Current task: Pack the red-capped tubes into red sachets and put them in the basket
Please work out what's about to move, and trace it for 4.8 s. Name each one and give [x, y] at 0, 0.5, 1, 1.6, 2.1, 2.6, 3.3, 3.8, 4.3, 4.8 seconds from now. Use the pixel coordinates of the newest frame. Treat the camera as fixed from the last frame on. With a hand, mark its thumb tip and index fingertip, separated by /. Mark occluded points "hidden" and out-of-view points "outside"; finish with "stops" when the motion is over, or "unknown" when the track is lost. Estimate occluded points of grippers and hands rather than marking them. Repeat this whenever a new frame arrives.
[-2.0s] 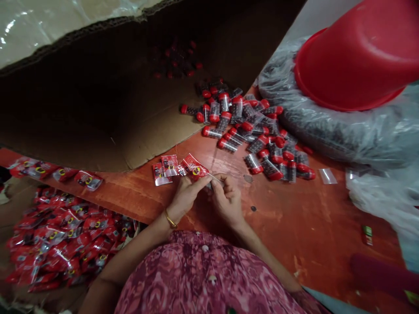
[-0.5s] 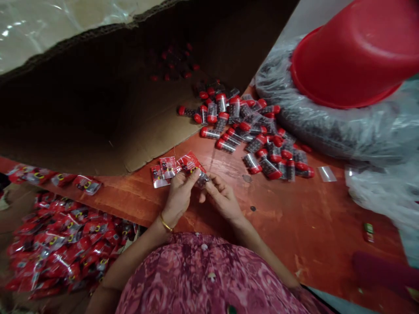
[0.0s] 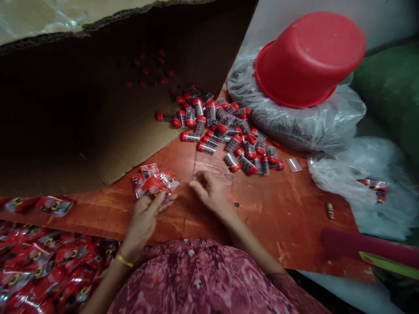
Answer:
red printed sachet: [170, 179] [170, 179] [176, 176] [184, 170] [176, 180] [179, 179] [182, 182] [183, 179] [181, 174] [182, 172]
red-capped tube: [231, 162] [205, 177] [207, 173] [210, 173] [210, 173] [215, 175] [202, 196] [200, 190] [196, 187] [195, 186]
left hand: [167, 190]/[169, 189] [48, 240]/[43, 226] [175, 184]/[180, 179] [183, 180]/[185, 180] [182, 181]/[180, 185] [184, 176]/[182, 183] [190, 182]/[189, 185] [193, 184]/[194, 185] [191, 181]/[194, 185] [193, 180]/[198, 184]
right hand: [191, 178]/[194, 178] [216, 177]/[204, 172] [205, 183]/[200, 180] [192, 176]/[192, 184] [193, 178]/[195, 180] [213, 181]/[222, 173] [204, 195]/[207, 202] [201, 189]/[199, 194] [196, 187]/[194, 190] [196, 189]/[193, 190]

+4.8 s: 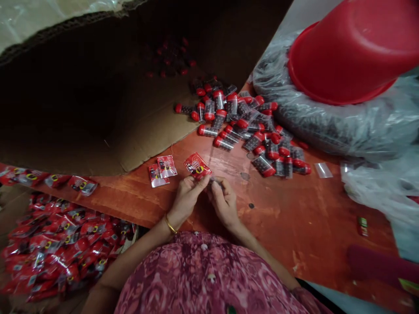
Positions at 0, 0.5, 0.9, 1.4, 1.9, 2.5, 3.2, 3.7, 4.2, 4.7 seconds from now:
red printed sachet: [198, 167] [194, 174] [196, 166] [199, 162] [191, 166] [195, 166] [196, 168] [161, 185] hidden hidden
red-capped tube: [263, 166] [263, 166] [263, 166] [263, 166] [263, 166] [263, 166] [263, 166] [263, 166] [219, 169] [220, 166]
left hand: [210, 176]/[214, 181] [214, 181]/[219, 179] [207, 173]/[212, 183] [202, 173]/[209, 185] [205, 172]/[211, 174] [207, 173]/[210, 179] [211, 176]/[216, 181] [170, 195]/[174, 196] [78, 225]/[78, 223] [173, 172]/[175, 164]
right hand: [212, 184]/[208, 186] [212, 185]/[206, 187] [208, 188]/[202, 188] [210, 181]/[205, 186] [203, 188]/[200, 180] [205, 186]/[202, 185] [205, 184]/[204, 187] [220, 174]/[229, 167] [230, 171]/[217, 163] [217, 178]/[210, 174]

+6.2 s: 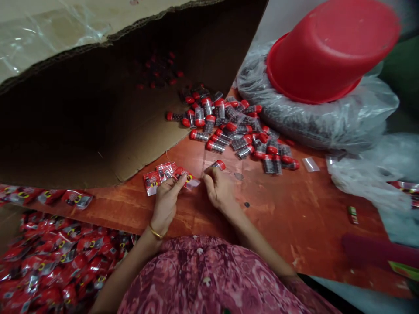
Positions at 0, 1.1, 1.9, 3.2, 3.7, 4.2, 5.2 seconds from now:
red printed sachet: [186, 178] [193, 176] [193, 165] [192, 175] [171, 188] hidden hidden
red-capped tube: [215, 167] [214, 189] [203, 181] hidden hidden hidden hidden
red printed sachet: [166, 171] [166, 171] [166, 171] [166, 171] [166, 171] [166, 171] [181, 170]
red-capped tube: [215, 147] [215, 147] [215, 147] [215, 147] [215, 147] [212, 154] [214, 173]
left hand: [190, 175]/[188, 180] [192, 170]/[193, 177] [196, 171]/[196, 175] [205, 177]/[205, 183] [183, 196]/[188, 196] [57, 248]/[56, 248] [180, 173]/[183, 165]
right hand: [202, 173]/[203, 175] [218, 189]/[215, 188] [206, 183]/[204, 180] [203, 185]/[205, 186] [191, 193]/[196, 190] [208, 159]/[210, 151] [196, 180]/[194, 174]

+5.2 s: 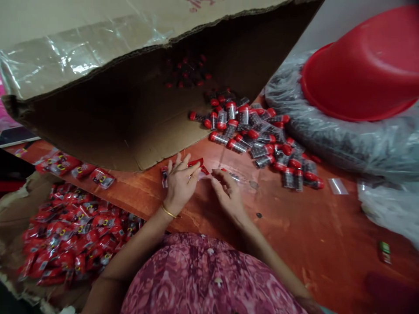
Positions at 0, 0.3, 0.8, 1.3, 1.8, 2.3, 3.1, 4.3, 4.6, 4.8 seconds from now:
red printed sachet: [198, 167] [212, 170] [218, 165] [222, 167] [208, 175] [205, 172] [204, 171] [94, 206] hidden hidden
red-capped tube: [229, 175] [229, 175] [229, 175] [229, 175] [229, 175] [228, 176] [219, 184] hidden hidden hidden
red-capped tube: [264, 160] [264, 160] [264, 160] [264, 160] [264, 160] [264, 160] [264, 160] [266, 159] [254, 164] [244, 168]
red-capped tube: hidden hidden hidden hidden [264, 149] [264, 149] [264, 149] [264, 149] [254, 155] [253, 158]
left hand: [198, 170]/[201, 163] [206, 172]/[204, 164] [204, 174]/[203, 166] [197, 168]/[196, 150] [211, 174]/[209, 177] [207, 167]/[204, 172] [213, 170]/[210, 176] [115, 192]/[122, 208] unknown
right hand: [213, 179]/[210, 173] [218, 171]/[217, 184] [227, 167]/[225, 180] [225, 169]/[221, 178] [214, 177]/[210, 187] [232, 177]/[235, 172] [228, 184]/[228, 188] [253, 161]/[261, 157] [232, 173]/[232, 167] [205, 169]/[209, 161]

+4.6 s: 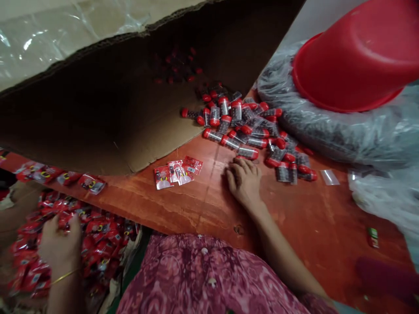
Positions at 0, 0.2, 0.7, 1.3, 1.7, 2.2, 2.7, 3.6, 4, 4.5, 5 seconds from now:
red printed sachet: [192, 166] [190, 165] [187, 172] [204, 168] [204, 177] [197, 166] [206, 175] [200, 172] [197, 176] [197, 171] [192, 168]
red-capped tube: [247, 162] [237, 167] [237, 167] [237, 167] [237, 167] [237, 167] [237, 167] [224, 189] [218, 189] [215, 184] [208, 178]
right hand: [226, 171]/[227, 165] [199, 169]/[203, 160] [198, 172]/[197, 171] [213, 175]/[207, 174] [218, 177]/[209, 175] [209, 177]/[204, 171] [208, 178]/[209, 187] [228, 190]/[226, 189] [221, 188]/[220, 188] [217, 184]/[214, 184] [208, 179]/[208, 180]

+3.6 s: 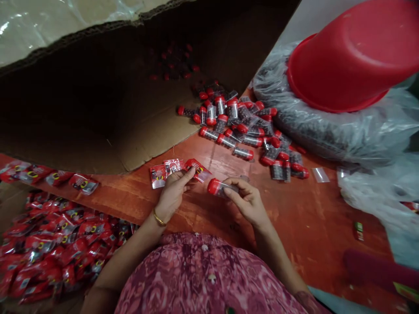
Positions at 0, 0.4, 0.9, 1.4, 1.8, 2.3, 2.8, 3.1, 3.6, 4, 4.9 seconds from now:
red printed sachet: [197, 171] [196, 174] [194, 170] [191, 166] [189, 171] [167, 182] hidden hidden hidden hidden hidden
red-capped tube: [221, 188] [215, 188] [212, 183] [205, 177] [201, 179] hidden hidden hidden hidden hidden hidden
red printed sachet: [172, 167] [172, 167] [172, 167] [172, 167] [172, 167] [172, 167] [172, 167] [176, 172] [186, 168] [195, 165] [191, 170]
red-capped tube: [243, 153] [243, 153] [243, 153] [243, 153] [243, 153] [243, 153] [219, 159] [211, 163] [216, 165] [216, 165] [223, 172]
left hand: [198, 168]/[196, 175] [200, 171]/[198, 176] [207, 176]/[203, 177] [204, 174]/[202, 181] [199, 173]/[197, 179] [178, 193]/[177, 193] [90, 210]/[91, 209] [180, 178]/[182, 169] [188, 169]/[190, 164] [194, 171]/[194, 169] [191, 165]/[187, 169]
right hand: [225, 189]/[222, 187] [217, 186]/[216, 186] [213, 182]/[211, 183] [204, 177]/[204, 179] [202, 184]/[201, 179] [194, 180]/[201, 170] [216, 167]/[223, 155] [207, 171]/[213, 159] [201, 174]/[201, 167] [201, 168]/[201, 177] [220, 178]/[228, 170]

